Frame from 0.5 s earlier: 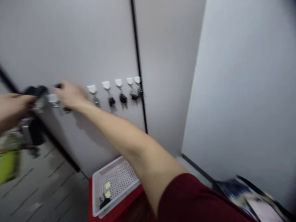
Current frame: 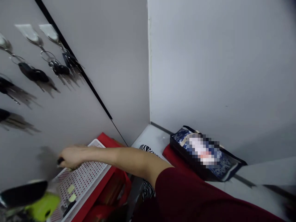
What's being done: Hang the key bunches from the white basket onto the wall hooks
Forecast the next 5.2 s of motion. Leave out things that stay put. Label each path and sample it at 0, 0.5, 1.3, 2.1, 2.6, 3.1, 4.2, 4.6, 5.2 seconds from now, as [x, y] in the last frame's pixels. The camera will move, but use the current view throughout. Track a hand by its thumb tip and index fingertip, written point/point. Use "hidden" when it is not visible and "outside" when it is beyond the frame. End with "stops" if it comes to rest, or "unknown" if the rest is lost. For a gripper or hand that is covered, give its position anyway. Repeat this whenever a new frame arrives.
black car fob with braided loop: hidden hidden [74, 176] [49, 183] [49, 183] hidden hidden hidden hidden
key bunch with brass wheel charm: [62, 163] [98, 166] [98, 166] [98, 166] [98, 166] hidden hidden hidden hidden
black keys with silver clip: [5, 115] [5, 115] outside hidden hidden hidden hidden hidden hidden
small black key bunch: [6, 85] [6, 85] hidden outside outside hidden hidden hidden hidden
round-headed black key bunch: [35, 75] [35, 75] [35, 75] [26, 72] outside hidden hidden hidden hidden
black keys on linked rings: [59, 68] [59, 68] [59, 68] [59, 68] [59, 68] [59, 68] [62, 127] hidden hidden
black key bunch with long keys: [72, 62] [72, 62] [72, 62] [72, 62] [72, 62] [72, 62] [72, 124] hidden hidden
right hand: [59, 167]/[60, 165] [67, 149]/[66, 151] unknown

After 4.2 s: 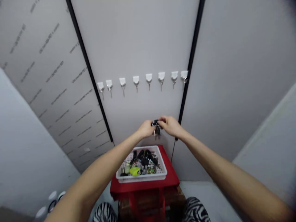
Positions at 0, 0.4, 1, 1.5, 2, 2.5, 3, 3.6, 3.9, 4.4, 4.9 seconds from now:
key bunch with lime-green tag and black strap: [133, 170] [133, 170] [133, 170] [133, 170] [134, 163] [135, 154] [130, 162] [123, 160] [116, 151] [99, 125] [96, 120]
left hand: [154, 128]/[156, 130] [138, 144]/[140, 143] [116, 95]/[119, 112] [125, 134]/[126, 143] [123, 161]/[124, 162] [121, 148]/[127, 150] [124, 148]/[124, 153] [122, 150]/[121, 153] [117, 139]/[116, 142] [94, 101]/[97, 103] [95, 93]/[96, 98]
right hand: [158, 122]/[157, 124] [143, 140]/[145, 146] [136, 92]/[135, 110] [125, 139]/[130, 148] [132, 162]/[134, 166] [136, 157]/[133, 155] [136, 153]/[134, 153] [124, 142]/[123, 145] [117, 132]/[118, 131] [94, 103]/[98, 109] [96, 97]/[96, 102]

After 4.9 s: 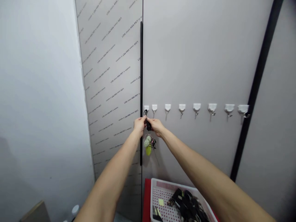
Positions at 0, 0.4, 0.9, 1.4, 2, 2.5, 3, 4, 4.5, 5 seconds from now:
key bunch with lime-green tag and black strap: [149, 141] [146, 144] [148, 147] stops
black car fob with braided loop: hidden hidden [177, 198] [182, 202] [180, 202] [175, 189] [164, 146] [155, 140] stops
left hand: [147, 115]/[146, 119] [148, 121]/[148, 124] [159, 175]/[160, 171] [177, 198]/[177, 197] [173, 199]/[173, 197] [171, 172]/[173, 169] [160, 126]/[158, 121] [157, 145]/[156, 140] [182, 213]/[181, 201] [176, 210]/[177, 207]
right hand: [147, 118]/[146, 122] [148, 126]/[147, 129] [181, 192]/[177, 190] [185, 203]/[181, 203] [184, 200]/[180, 198] [172, 180]/[169, 173] [161, 130]/[160, 130] [168, 149]/[166, 147] [191, 212]/[186, 204] [179, 195]/[181, 197]

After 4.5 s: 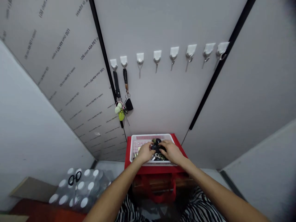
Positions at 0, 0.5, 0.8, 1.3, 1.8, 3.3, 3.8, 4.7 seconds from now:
key bunch with brass wheel charm: hidden hidden hidden [154, 140] [151, 130] [142, 82] stops
left hand: [154, 152]/[155, 144] [150, 151]/[152, 149] [148, 151]/[151, 148] [153, 144]/[155, 139] [145, 126]/[146, 127] [134, 72]/[135, 64] [135, 74]/[136, 67] [150, 153]/[152, 148]
right hand: [161, 150]/[158, 146] [153, 141]/[155, 142] [152, 141]/[151, 141] [152, 127]/[155, 128] [159, 120]/[161, 120] [139, 60]/[139, 64] [140, 65]/[138, 66] [160, 146]/[158, 146]

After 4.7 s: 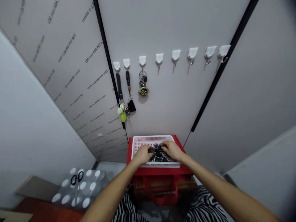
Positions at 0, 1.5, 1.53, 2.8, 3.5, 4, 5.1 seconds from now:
black keys with silver clip: hidden [148, 132] [147, 132] [157, 85] stops
left hand: [152, 154]/[153, 149] [151, 121]/[153, 119] [151, 121]/[154, 119] [156, 86]/[159, 80] [149, 156]/[151, 150] [146, 149]/[149, 144] [154, 132]/[154, 132]
right hand: [162, 147]/[160, 147] [157, 124]/[156, 121] [156, 124]/[154, 122] [157, 73]/[156, 76] [167, 155]/[162, 150] [162, 152]/[160, 153] [156, 134]/[153, 135]

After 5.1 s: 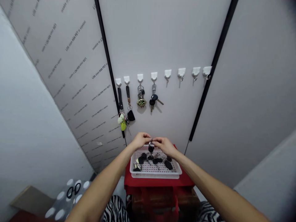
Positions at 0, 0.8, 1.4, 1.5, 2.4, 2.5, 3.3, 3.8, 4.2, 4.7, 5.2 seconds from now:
small black key bunch: [151, 147] [167, 96] stops
round-headed black key bunch: hidden hidden hidden hidden hidden hidden [164, 121] [182, 85] [180, 89] stops
left hand: [151, 140]/[151, 140] [167, 90]/[170, 82] [159, 110]/[162, 103] [152, 127]/[155, 121] [140, 156]/[144, 153] [142, 154]/[145, 153] [160, 120]/[162, 117] [179, 91]/[183, 83] [178, 94]/[182, 88] [156, 156]/[158, 150] [153, 162]/[157, 156]
right hand: [153, 143]/[150, 143] [169, 81]/[170, 84] [176, 94]/[174, 92] [173, 111]/[171, 108] [156, 163]/[152, 162] [156, 159]/[152, 157] [167, 116]/[167, 119] [186, 77]/[186, 79] [183, 80]/[181, 83] [167, 154]/[164, 153] [168, 158]/[165, 160]

